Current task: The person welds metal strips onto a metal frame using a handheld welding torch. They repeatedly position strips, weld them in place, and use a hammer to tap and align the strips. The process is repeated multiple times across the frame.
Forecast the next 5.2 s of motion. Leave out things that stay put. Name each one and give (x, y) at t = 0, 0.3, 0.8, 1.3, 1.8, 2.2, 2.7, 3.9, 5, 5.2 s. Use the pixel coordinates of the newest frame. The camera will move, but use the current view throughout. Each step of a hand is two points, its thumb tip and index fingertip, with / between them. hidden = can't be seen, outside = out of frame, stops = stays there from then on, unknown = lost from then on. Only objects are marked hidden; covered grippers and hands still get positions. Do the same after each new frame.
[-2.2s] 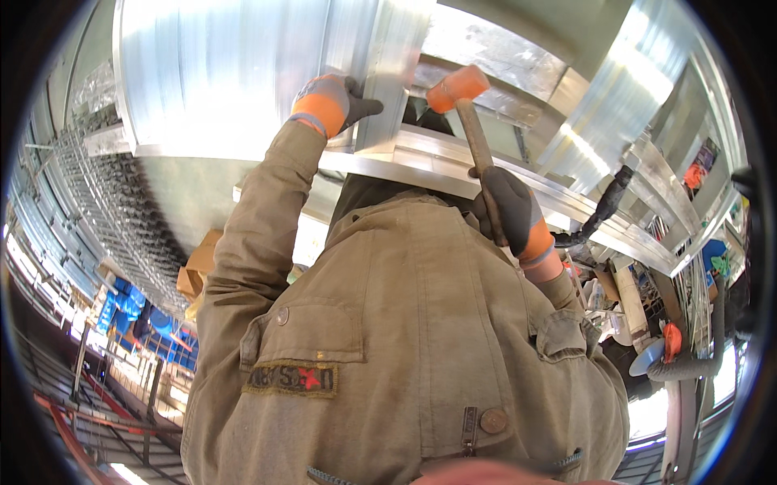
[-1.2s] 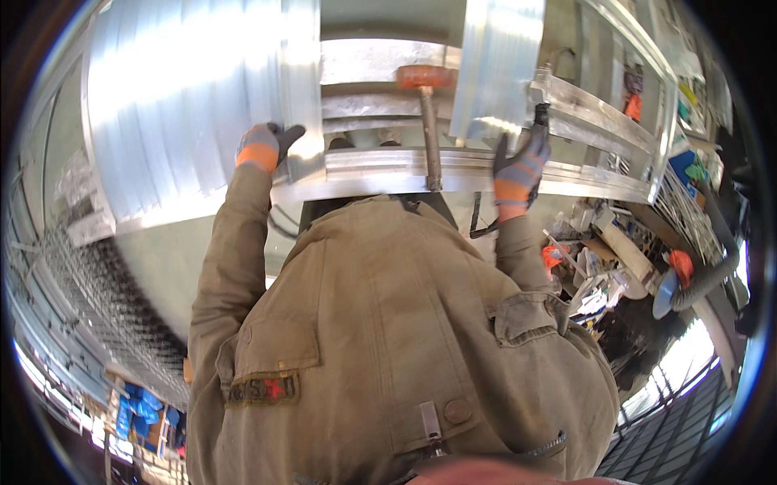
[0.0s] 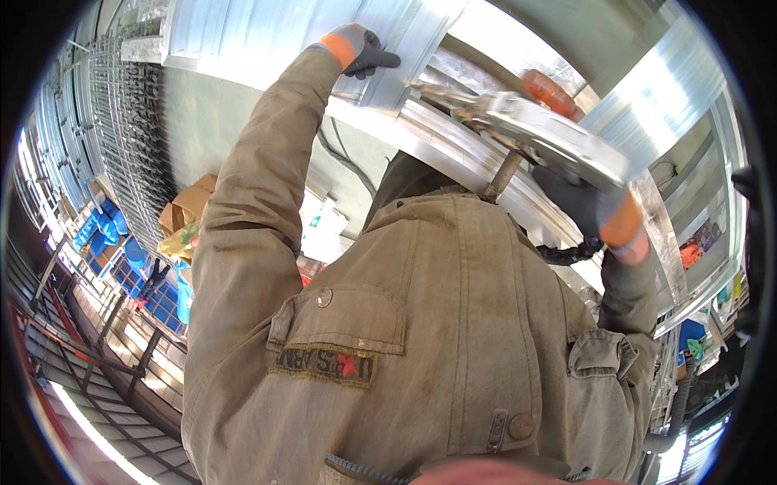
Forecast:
silver handheld welding torch with black cable: (534, 133) (456, 114) (450, 112) (449, 112) (451, 112) (459, 120) (455, 113) (467, 116) (648, 203) (668, 230)
left hand: (400, 62)/(371, 66) (404, 60)/(371, 71) (407, 62)/(374, 73) (405, 64)/(373, 71) (401, 64)/(378, 63) (401, 64)/(378, 60) (404, 63)/(377, 70) (404, 63)/(375, 70) (419, 57)/(389, 54) (520, 129)/(496, 108)
right hand: (547, 178)/(547, 149) (473, 146)/(461, 123) (463, 142)/(452, 122) (459, 140)/(450, 122) (463, 140)/(453, 124) (485, 151)/(474, 136) (468, 143)/(456, 122) (480, 147)/(467, 125) (612, 215)/(628, 196) (651, 227)/(660, 225)

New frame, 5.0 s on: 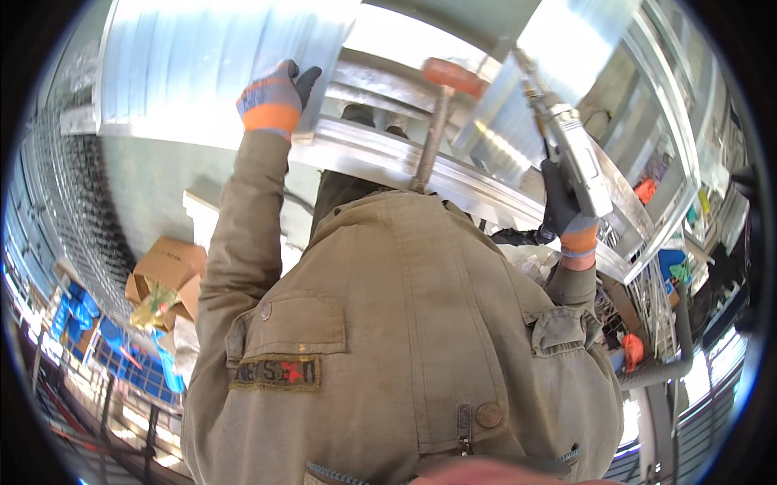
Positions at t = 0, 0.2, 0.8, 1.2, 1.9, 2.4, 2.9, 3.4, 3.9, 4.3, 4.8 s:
orange-headed hammer with wooden handle: (442, 107) (442, 107) (436, 103) (512, 96) (585, 193) stops
silver handheld welding torch with black cable: (571, 145) (606, 167) (585, 150) stops
long aluminium strip: hidden hidden hidden hidden (506, 35) (484, 1) outside (409, 2) (391, 5) stops
left hand: (321, 76)/(295, 81) (431, 117)/(405, 105) (445, 130)/(425, 129) (515, 143)/(496, 129) (462, 117)/(444, 95) (414, 64)/(414, 71) (386, 92)/(406, 98) (346, 96)/(350, 95) (343, 99)/(342, 94) stops
right hand: (538, 169)/(549, 146) (588, 171)/(599, 167) (571, 155)/(584, 159) (494, 174)/(514, 155) (571, 216)/(566, 212) (586, 203)/(599, 202) (423, 59)/(391, 68) (382, 80)/(383, 81) (365, 82)/(374, 86) stops

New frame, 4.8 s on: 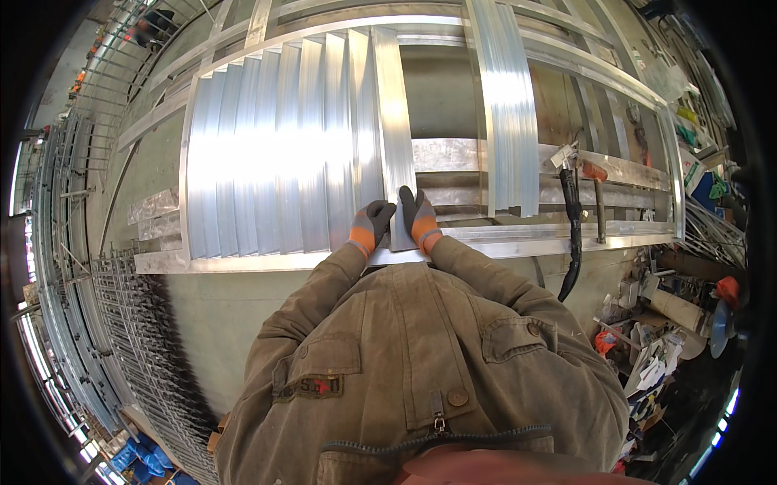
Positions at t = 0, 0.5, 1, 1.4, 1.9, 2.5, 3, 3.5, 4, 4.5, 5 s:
silver handheld welding torch with black cable: (565, 159) (565, 159) (565, 159) (565, 159) (565, 159) (565, 159) (565, 159) (565, 159) (565, 159) (563, 164) (590, 164)
long aluminium strip: (395, 131) (394, 131) (400, 156) (401, 169) (398, 176) (398, 180) (398, 183) (398, 184) (395, 178) (385, 181) (389, 188)
left hand: (394, 206)/(392, 206) (393, 205)/(391, 205) (397, 206)/(393, 209) (397, 207)/(390, 211) (394, 209)/(384, 212) (393, 213)/(381, 221) (394, 214)/(381, 217) (395, 214)/(380, 216) (391, 212)/(377, 215) (382, 212)/(364, 210) (386, 211)/(371, 217)
right hand: (403, 188)/(409, 194) (401, 188)/(409, 193) (413, 231)/(420, 225) (413, 237)/(421, 236) (408, 237)/(419, 239) (405, 239)/(419, 241) (404, 239)/(416, 242) (404, 238)/(416, 243) (501, 199)/(501, 198) (556, 191)/(572, 168) (579, 182)/(580, 175)

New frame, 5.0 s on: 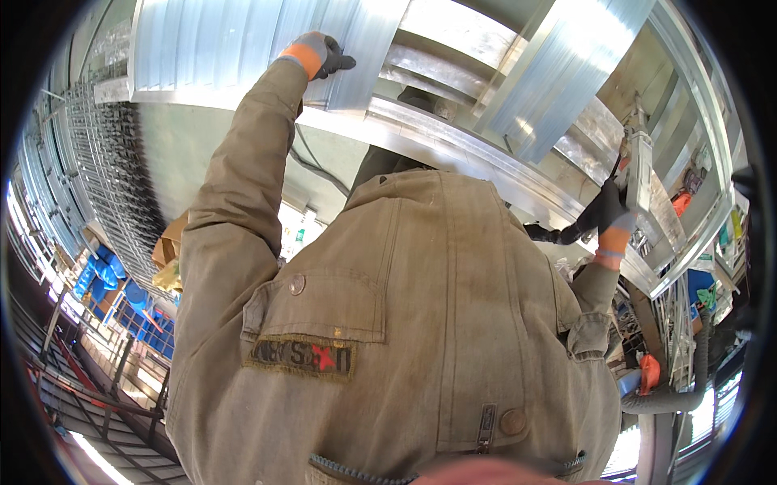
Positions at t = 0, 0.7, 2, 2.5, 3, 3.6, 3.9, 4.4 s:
silver handheld welding torch with black cable: (635, 172) (414, 102) (410, 103) (412, 104) (415, 104) (419, 104) (421, 104) (430, 106)
left hand: (354, 63)/(335, 64) (358, 65)/(339, 65) (356, 66)/(335, 65) (347, 62)/(340, 63) (350, 53)/(350, 58) (349, 66)/(336, 64) stops
right hand: (609, 177)/(616, 171) (432, 132)/(425, 111) (423, 130)/(416, 111) (438, 126)/(436, 113) (431, 129)/(423, 115) (436, 130)/(429, 113) (434, 125)/(431, 113) (447, 133)/(438, 115)

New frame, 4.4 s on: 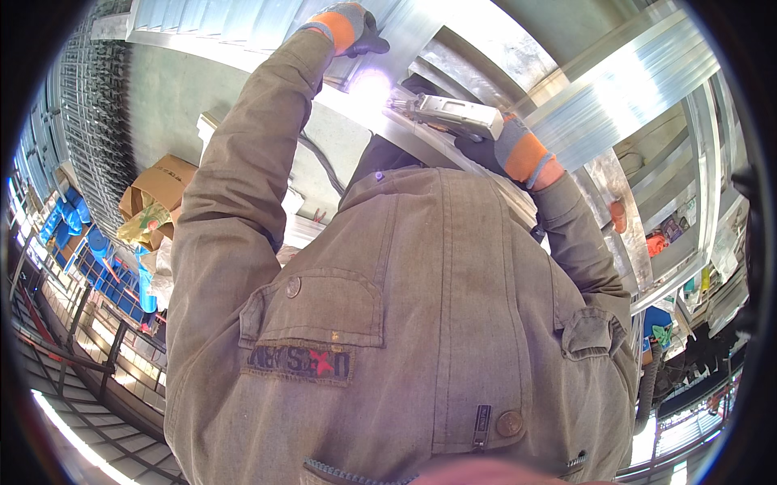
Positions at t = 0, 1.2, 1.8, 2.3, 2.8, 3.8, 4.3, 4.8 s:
silver handheld welding torch with black cable: (455, 115) (628, 232) (611, 190) stops
long aluminium strip: (410, 28) outside stops
long aluminium strip: hidden hidden (586, 49) (580, 29) (582, 43) (513, 13) (507, 10) (505, 9)
left hand: (378, 49)/(361, 40) (508, 117)/(488, 81) (500, 121)/(492, 97) (482, 85)/(481, 80) (474, 83)/(478, 81) (416, 90)/(417, 67) stops
right hand: (463, 145)/(458, 124) (613, 229)/(627, 225) (597, 192)/(614, 197) (592, 198)/(608, 202) (479, 129)/(497, 112) (420, 120)/(433, 101) stops

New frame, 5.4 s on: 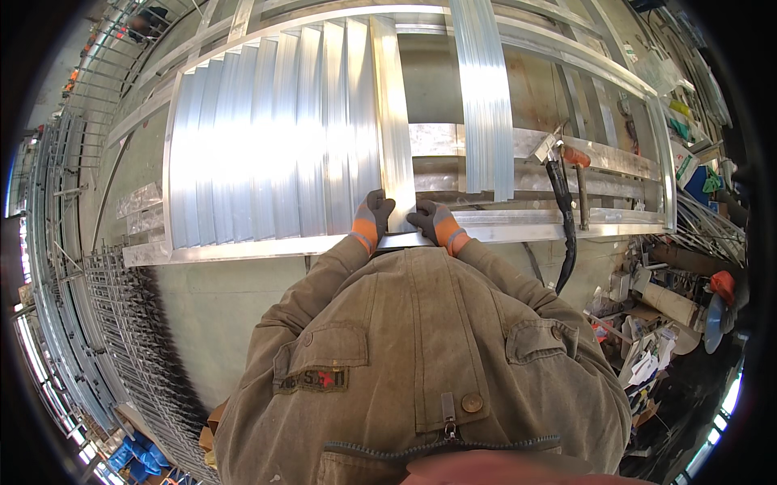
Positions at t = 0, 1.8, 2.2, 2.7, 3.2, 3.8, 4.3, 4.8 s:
long aluminium strip: (393, 121) (398, 129) (402, 153) (400, 157) (394, 164) (395, 169) stops
left hand: (393, 201)/(386, 194) (401, 197)/(393, 197) (401, 197)/(392, 200) (398, 200)/(386, 204) (389, 203)/(379, 207) (391, 203)/(379, 208) (390, 204)/(378, 212) (389, 205)/(373, 210)
right hand: (409, 218)/(410, 208) (414, 214)/(416, 208) (415, 215)/(418, 207) (413, 216)/(414, 210) (404, 217)/(409, 212) (403, 220)/(413, 217) (406, 216)/(413, 212) (543, 178)/(553, 166)

